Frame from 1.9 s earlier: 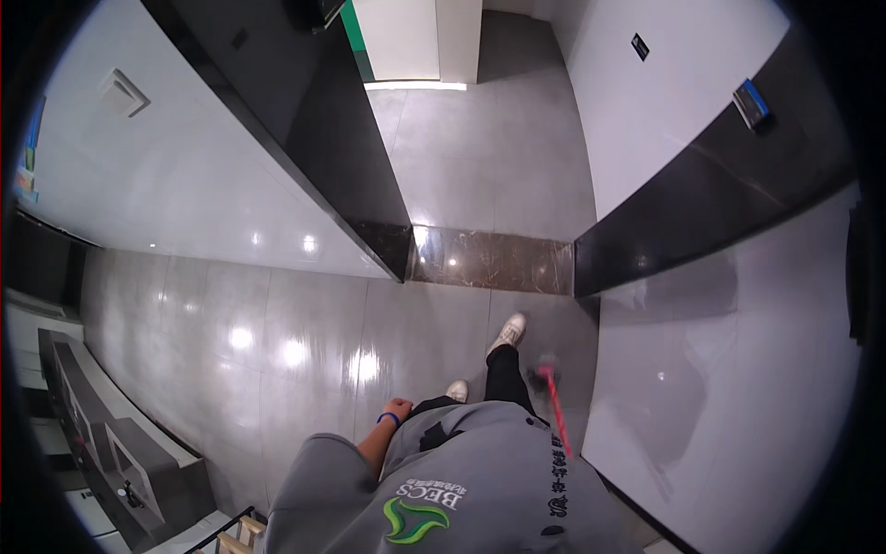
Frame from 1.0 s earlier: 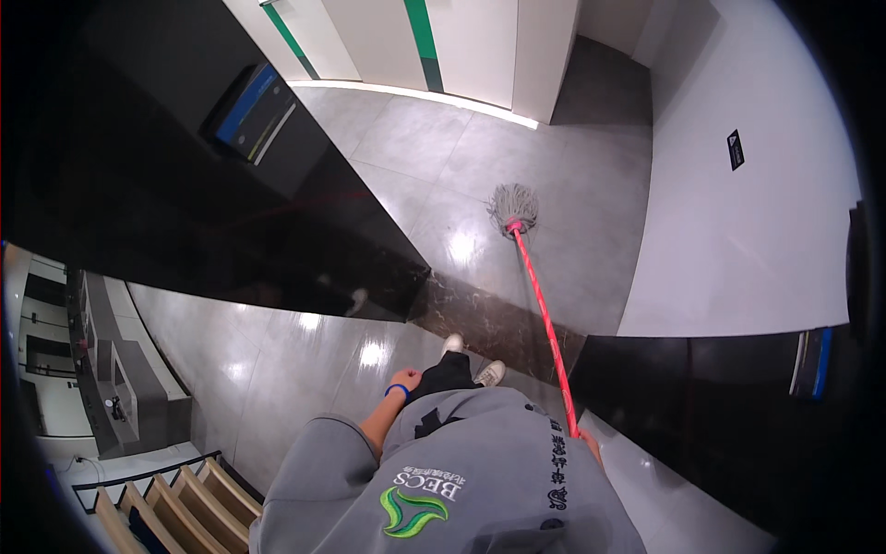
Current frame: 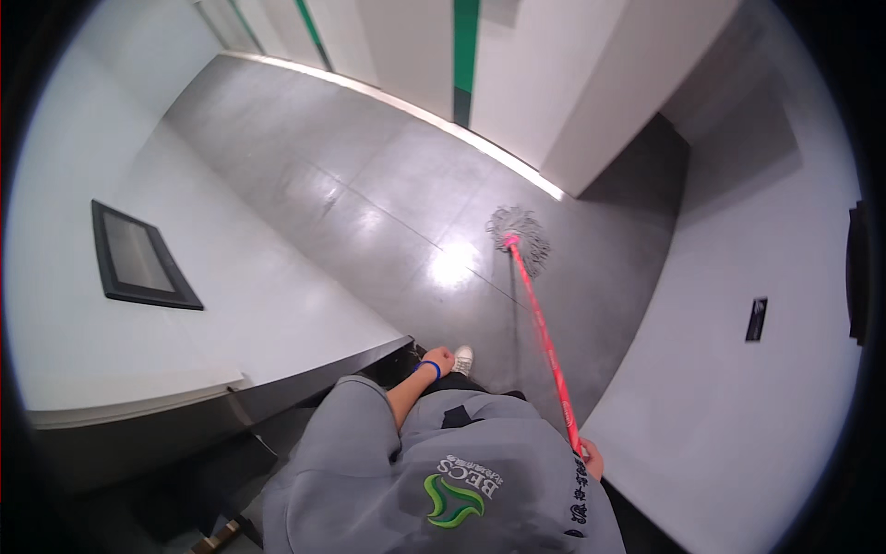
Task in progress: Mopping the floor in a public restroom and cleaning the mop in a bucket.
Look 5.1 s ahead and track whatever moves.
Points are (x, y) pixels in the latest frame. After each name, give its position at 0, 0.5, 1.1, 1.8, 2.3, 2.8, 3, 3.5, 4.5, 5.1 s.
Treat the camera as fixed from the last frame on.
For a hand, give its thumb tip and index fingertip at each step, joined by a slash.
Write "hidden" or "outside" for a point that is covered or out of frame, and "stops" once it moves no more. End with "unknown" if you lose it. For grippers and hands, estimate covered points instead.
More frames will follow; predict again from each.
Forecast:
red-handled string mop: (540, 325) (557, 232) (592, 128) (556, 65) (509, 73) (508, 132) (512, 109) (505, 108) (550, 52) (522, 109)
stall door with green stripe: (529, 76) (529, 76) (529, 76) outside (586, 10) outside outside outside outside (621, 18)
left hand: (450, 357)/(448, 358) (423, 316)/(422, 321) (536, 77)/(521, 60) outside (551, 77)/(543, 73) (525, 183)/(527, 189) (542, 163)/(543, 167) (518, 160)/(516, 163) (584, 31)/(584, 20) (632, 16)/(622, 7)
right hand: (569, 453)/(579, 439) (645, 314)/(643, 310) (687, 111)/(686, 117) (633, 59)/(635, 64) (572, 61)/(574, 64) (513, 39)/(513, 38) (544, 35)/(547, 38) (484, 142)/(496, 141) (552, 86)/(558, 86) (562, 169)/(567, 170)

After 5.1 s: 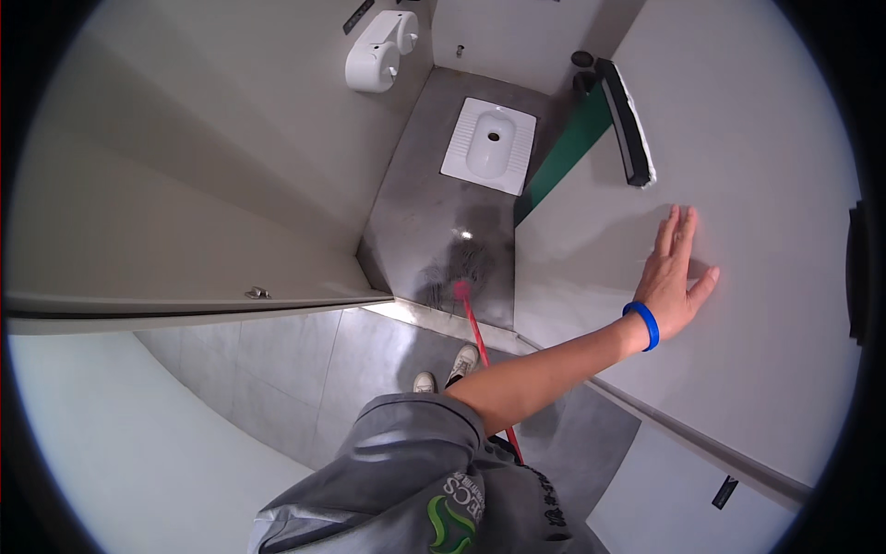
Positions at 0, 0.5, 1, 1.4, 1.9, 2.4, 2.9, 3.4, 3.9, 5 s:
red-handled string mop: (482, 353) (445, 209) (490, 356) (444, 331) (441, 321) (498, 386) (451, 388) (371, 356) hidden (202, 347)
stall door with green stripe: (678, 249) (674, 246) (658, 247) (658, 241) (618, 245) stops
stall door with green stripe: (142, 253) (142, 253) (142, 253) (142, 253) (142, 253) (142, 253) (142, 253) (142, 253) (142, 253) (115, 193)
left hand: (711, 270)/(687, 210) (653, 276)/(636, 223) (701, 279)/(675, 213) (682, 300)/(667, 240) (435, 390)/(421, 363) (357, 474)/(356, 472) (322, 490)/(327, 489) (280, 481)/(285, 481) (141, 323)/(140, 317) (131, 250)/(132, 222)
right hand: (538, 481)/(546, 466) (468, 297)/(474, 283) (605, 485)/(608, 477) (552, 432)/(554, 421) (537, 394)/(531, 380) (593, 437)/(587, 421) (513, 421)/(514, 405) (423, 397)/(427, 392) (337, 367)/(344, 360) (203, 397)/(213, 391)

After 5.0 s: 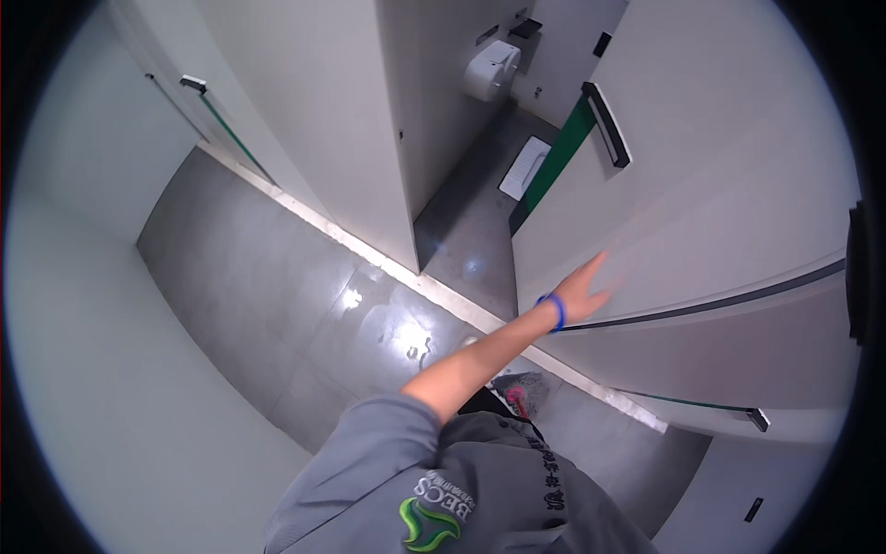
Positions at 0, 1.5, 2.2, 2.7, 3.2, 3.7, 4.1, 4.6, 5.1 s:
red-handled string mop: (526, 418) (504, 162) (503, 295) (537, 259) (583, 184) (599, 127) (615, 100) (617, 85) (626, 88)
stall door with green stripe: (671, 208) (652, 117) (652, 117) (684, 133) (681, 119) (651, 72) stops
left hand: (606, 284)/(602, 239) (352, 32)/(366, 28) (567, 244)/(588, 221) (692, 226)/(704, 183) (627, 159)/(642, 147) (586, 128)/(586, 126) (587, 63)/(585, 68) (587, 38)/(581, 51) (593, 34)/(589, 44)
right hand: (582, 476)/(580, 467) (512, 216)/(512, 219) (507, 419)/(513, 412) (540, 369)/(540, 366) (581, 244)/(577, 249) (598, 151)/(598, 155) (636, 122)/(634, 120) (634, 88)/(630, 83) (644, 77)/(642, 73)

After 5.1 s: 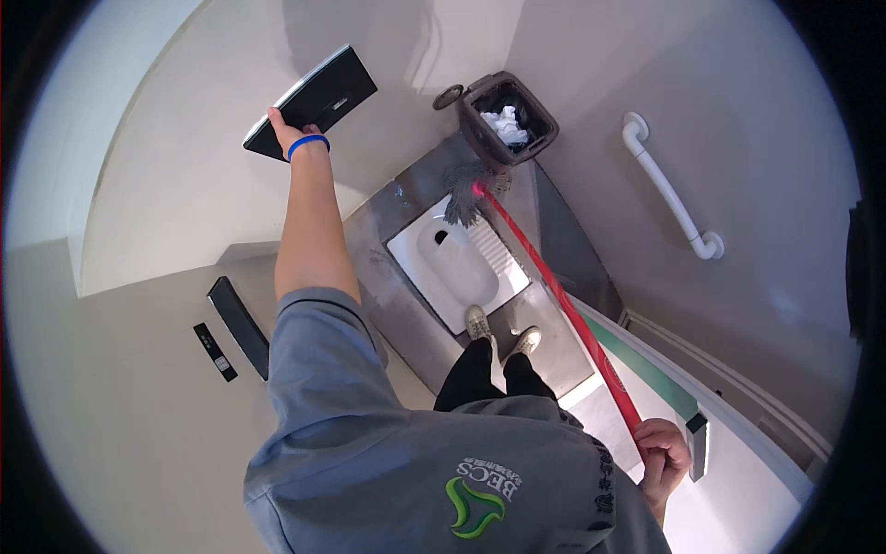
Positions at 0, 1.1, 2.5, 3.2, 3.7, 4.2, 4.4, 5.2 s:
red-handled string mop: (556, 291) (584, 260) (565, 282) (515, 332) (574, 420) (670, 447) (659, 455) (604, 520)
left hand: (270, 109)/(289, 120) (262, 110)/(280, 116) (491, 235)/(492, 235) (497, 279)/(497, 293) (546, 364)/(547, 369) (648, 371)/(647, 377) (645, 374)/(643, 381) (591, 461)/(593, 460)
right hand: (652, 450)/(646, 446) (672, 420)/(667, 420) (657, 437)/(647, 443) (643, 457)/(629, 466) (679, 502)/(667, 515) outside outside outside

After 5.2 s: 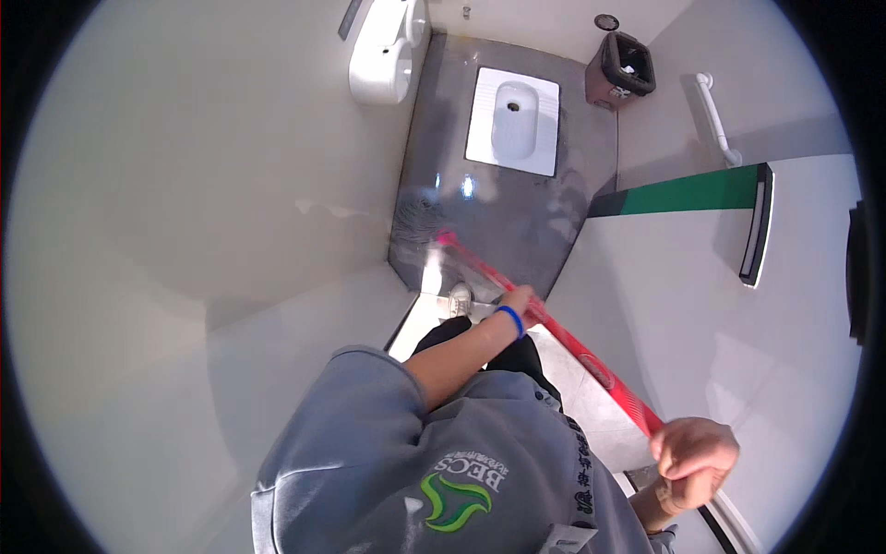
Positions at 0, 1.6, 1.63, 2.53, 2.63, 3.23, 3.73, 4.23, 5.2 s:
red-handled string mop: (543, 319) (580, 523) (569, 528) (272, 501) (240, 513) (155, 442) (144, 420) (141, 408) (134, 372)
stall door with green stripe: hidden outside outside outside outside (43, 391) (52, 362) (92, 335) (87, 345)
left hand: (531, 292)/(533, 293) (584, 440)/(585, 439) (573, 444)/(575, 443) (318, 492)/(318, 477) (293, 491)/(290, 470) (62, 385)/(54, 356) (63, 357)/(53, 334) (128, 346)/(127, 312) (175, 360)/(177, 361)
right hand: (693, 449)/(675, 474) outside outside outside outside (179, 480)/(182, 489) (158, 455)/(157, 462) (154, 455)/(151, 458) (108, 453)/(113, 457)

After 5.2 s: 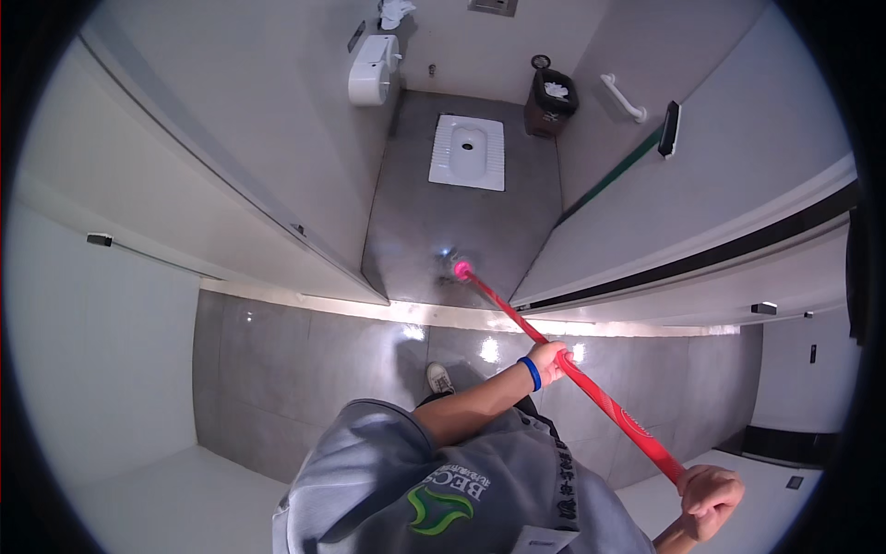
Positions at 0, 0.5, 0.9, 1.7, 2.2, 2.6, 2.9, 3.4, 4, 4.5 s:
red-handled string mop: (556, 355) (540, 333) (557, 258) (533, 275) (489, 301) (479, 172) (459, 144) (481, 318) (462, 272) (557, 300)
stall door with green stripe: (699, 187) (699, 187) (698, 186) (697, 180) (675, 178) (663, 171) (646, 143) (655, 176) (661, 196) (655, 199)
left hand: (565, 343)/(564, 347) (583, 360)/(570, 353) (709, 236)/(705, 188) (735, 204)/(722, 148) (711, 229)/(708, 184) (649, 206)/(645, 167) (609, 164)/(597, 124) (668, 168)/(652, 140) (660, 210)/(649, 184) (580, 336)/(577, 317)
right hand: (700, 507)/(698, 508) (585, 434)/(592, 419) (586, 360)/(583, 349) (563, 392)/(562, 382) (549, 421)/(547, 413) (515, 233)/(512, 227) (475, 199)/(476, 191) (600, 426)/(599, 414) (563, 363)/(564, 351) (700, 356)/(691, 336)

